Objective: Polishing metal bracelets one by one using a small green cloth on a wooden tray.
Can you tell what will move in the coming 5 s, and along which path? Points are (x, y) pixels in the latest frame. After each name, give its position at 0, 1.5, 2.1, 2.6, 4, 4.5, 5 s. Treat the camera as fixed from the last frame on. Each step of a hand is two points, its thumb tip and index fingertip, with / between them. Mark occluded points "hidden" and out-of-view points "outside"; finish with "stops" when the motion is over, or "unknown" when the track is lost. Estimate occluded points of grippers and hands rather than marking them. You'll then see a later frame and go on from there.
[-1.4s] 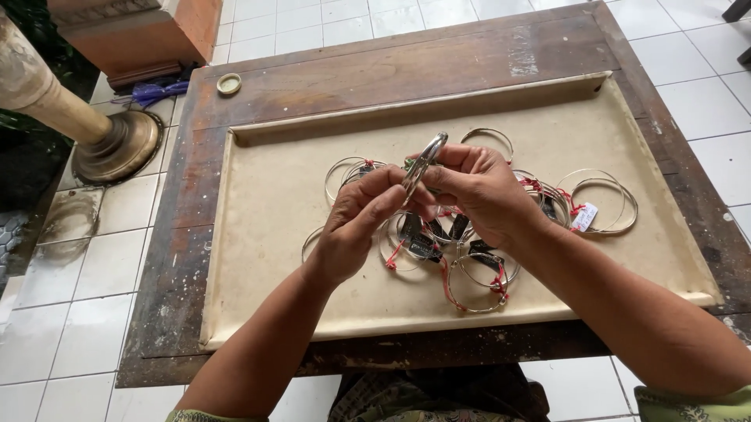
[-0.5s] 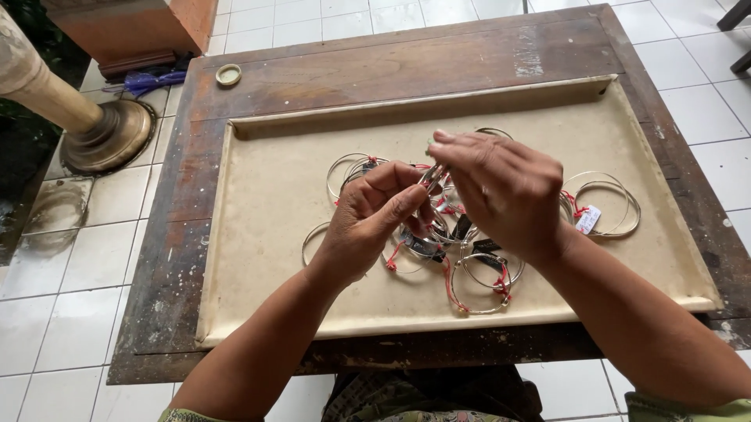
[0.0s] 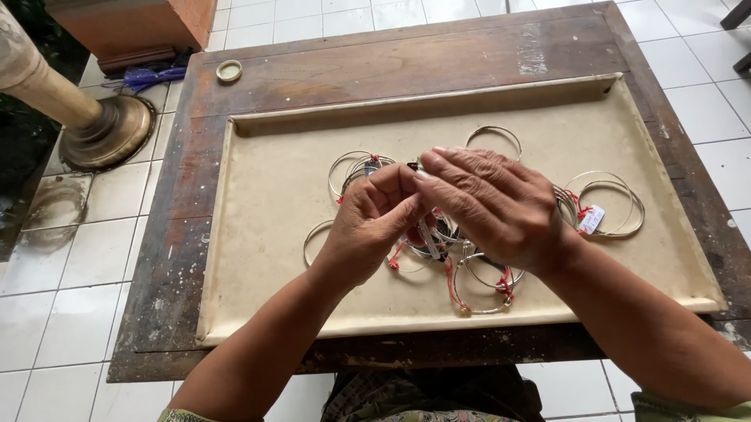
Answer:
small green polishing cloth: hidden (441, 140) (439, 152) (418, 160) (441, 149) (433, 148) (482, 121)
silver bracelet bunch with red string: (425, 199) (444, 176) (443, 183) (448, 168) (412, 131) (426, 161) (394, 141)
left hand: (434, 197)/(434, 201) (433, 201)/(439, 203) (444, 211)/(446, 195) (449, 213)/(448, 213) (393, 166)/(405, 161) (432, 197)/(438, 198) (392, 164)/(401, 166)
right hand: (442, 186)/(414, 181) (456, 147)/(441, 134) (455, 151)/(430, 137) (425, 161)/(419, 169) (458, 142)/(434, 146) (433, 161)/(423, 150) (487, 137)/(478, 123)

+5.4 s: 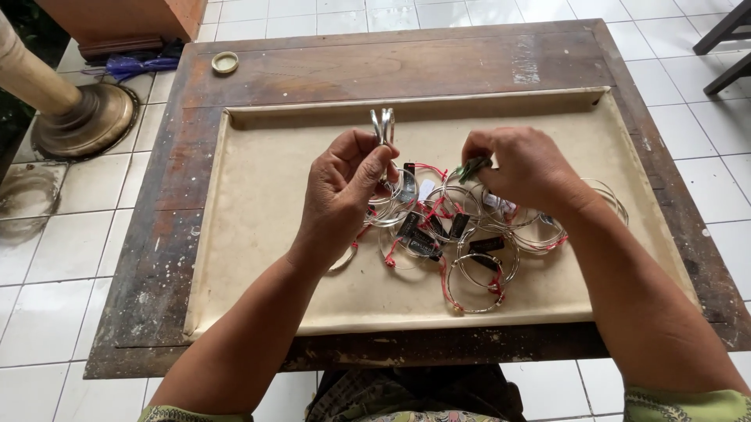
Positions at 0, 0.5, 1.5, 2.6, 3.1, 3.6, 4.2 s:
small green polishing cloth: (473, 169) (519, 114) (522, 120) (461, 146) (441, 160) (438, 144) (416, 154)
silver bracelet bunch with red string: (383, 138) (404, 203) hidden hidden hidden hidden (370, 185)
silver bracelet bunch with red string and tags: (467, 197) (487, 146) (480, 139) (417, 158) (406, 165) (396, 159) (418, 179)
left hand: (386, 152)/(393, 155) (430, 207)/(428, 177) (420, 197)/(411, 207) (420, 187)/(416, 181) (431, 183)/(421, 172) (413, 176)/(411, 174) (420, 183)/(429, 192)
right hand: (477, 172)/(466, 160) (518, 125)/(505, 102) (507, 121)/(504, 113) (481, 142)/(461, 137) (460, 155)/(426, 129) (480, 142)/(453, 118) (445, 174)/(423, 151)

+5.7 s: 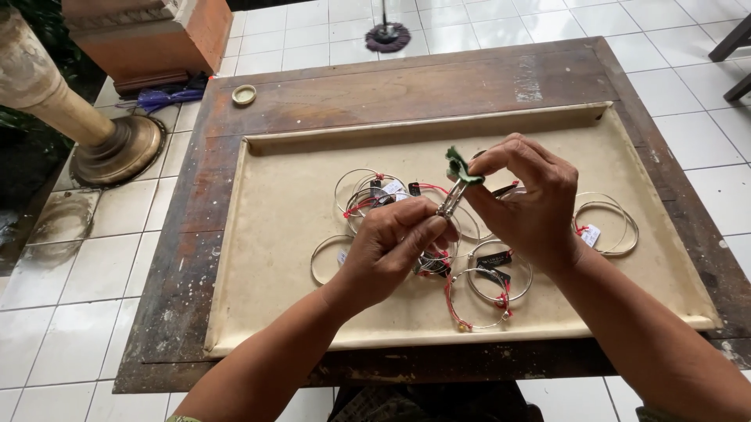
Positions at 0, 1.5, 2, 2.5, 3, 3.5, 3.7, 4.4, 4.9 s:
small green polishing cloth: (461, 168) (436, 183) (442, 167) (430, 182) (430, 178) (435, 168) (441, 172) (424, 182) (437, 176)
silver bracelet bunch with red string and tags: (453, 197) (443, 206) (458, 192) (428, 206) (459, 205) (441, 196) (438, 204) (464, 210) (463, 201)
left hand: (443, 220)/(452, 241) (435, 216)/(446, 243) (450, 234)/(452, 244) (435, 218)/(447, 239) (459, 252)/(459, 254) (436, 209)/(448, 233) (430, 208)/(445, 232) (457, 254)/(462, 252) (461, 242)/(465, 248)
right hand: (466, 165)/(475, 176) (449, 181)/(435, 172) (443, 172)/(435, 171) (442, 209)/(421, 191) (435, 189)/(427, 194) (451, 170)/(436, 157) (452, 178)/(436, 163) (425, 195)/(412, 200) (441, 179)/(442, 177)

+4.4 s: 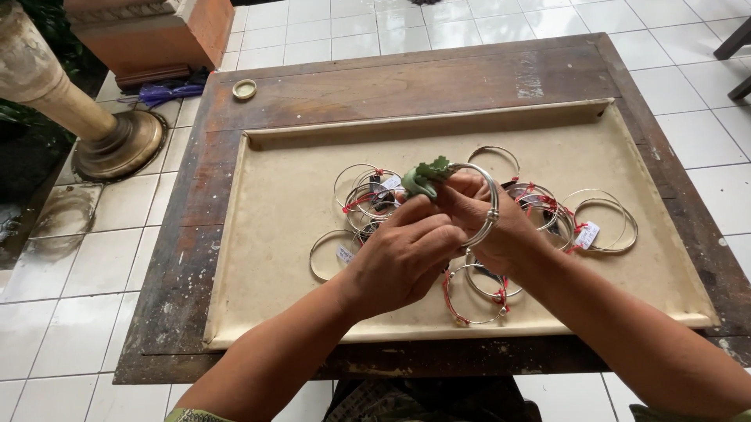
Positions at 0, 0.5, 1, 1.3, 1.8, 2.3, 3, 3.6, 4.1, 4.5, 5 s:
small green polishing cloth: (426, 177) (439, 172) (425, 204) (408, 225) (422, 221) (413, 232) (407, 232) (411, 231) (427, 229) (427, 226) (421, 218)
silver bracelet bunch with red string and tags: (466, 205) (465, 196) (412, 167) (403, 188) (401, 186) (396, 198) (393, 197) (394, 196) (403, 187) stops
left hand: (458, 249)/(464, 248) (462, 237)/(467, 243) (367, 156)/(404, 150) (392, 170)/(405, 135) (383, 163)/(408, 142) (368, 161)/(425, 174) (360, 162)/(419, 170) (359, 163)/(419, 171) (418, 201)/(408, 144) (402, 208)/(424, 175) (385, 166)/(417, 153)
right hand: (427, 190)/(414, 196) (443, 174)/(444, 173) (432, 212)/(433, 183) (412, 230)/(409, 212) (414, 220)/(415, 217) (412, 226)/(412, 222) (412, 228)/(410, 226) (411, 232)/(411, 228) (417, 224)/(427, 238) (423, 223)/(416, 225) (414, 224)/(414, 224)

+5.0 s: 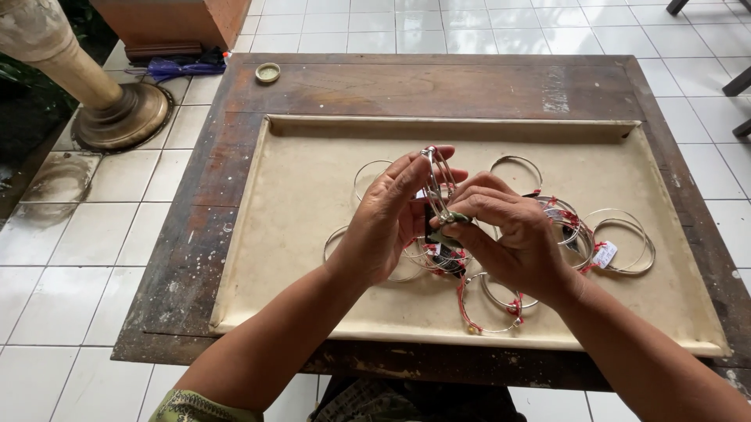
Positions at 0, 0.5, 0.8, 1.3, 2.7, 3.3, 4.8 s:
small green polishing cloth: (452, 219) (497, 170) (462, 199) (489, 196) (451, 174) (484, 166) (475, 173)
silver bracelet bunch with red string and tags: (438, 183) (440, 173) (439, 179) (483, 198) (448, 204) (478, 192) (472, 198)
left hand: (422, 163)/(451, 154) (423, 163)/(424, 145) (437, 177)/(425, 156) (467, 207)/(482, 218) (453, 207)/(460, 218) (466, 206)/(487, 213) (471, 214)/(480, 218)
right hand: (446, 225)/(443, 225) (515, 161)/(490, 155) (456, 208)/(443, 195) (486, 175)/(476, 171) (459, 203)/(438, 184) (497, 162)/(477, 151) (482, 172)/(487, 169)

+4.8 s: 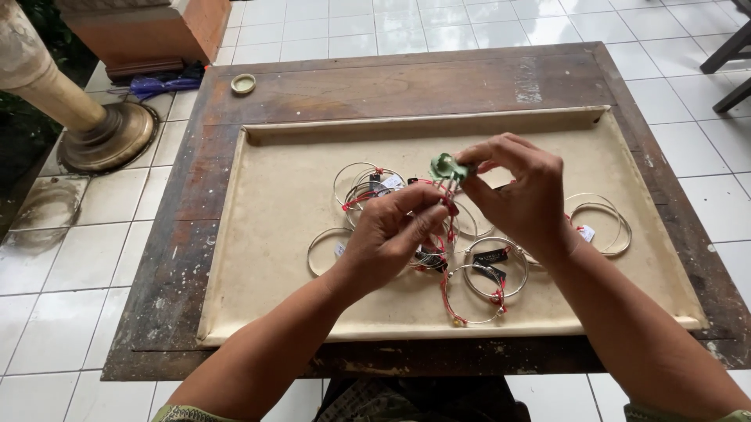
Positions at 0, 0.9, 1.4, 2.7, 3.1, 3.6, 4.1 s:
small green polishing cloth: (447, 169) (431, 180) (437, 170) (436, 156) (415, 155) (435, 181) (441, 170)
silver bracelet bunch with red string and tags: (445, 193) (434, 199) (446, 195) (441, 169) (392, 147) (405, 165) (423, 193)
left hand: (444, 209)/(454, 213) (433, 202)/(446, 218) (455, 229)/(455, 233) (420, 185)/(439, 192) (358, 142)/(385, 149) (378, 154)/(403, 162) (416, 179)/(428, 200)
right hand: (453, 167)/(458, 164) (447, 192)/(430, 181) (441, 173)/(427, 159) (439, 170)/(419, 168) (467, 157)/(449, 148) (451, 177)/(444, 160) (443, 186)/(443, 183)

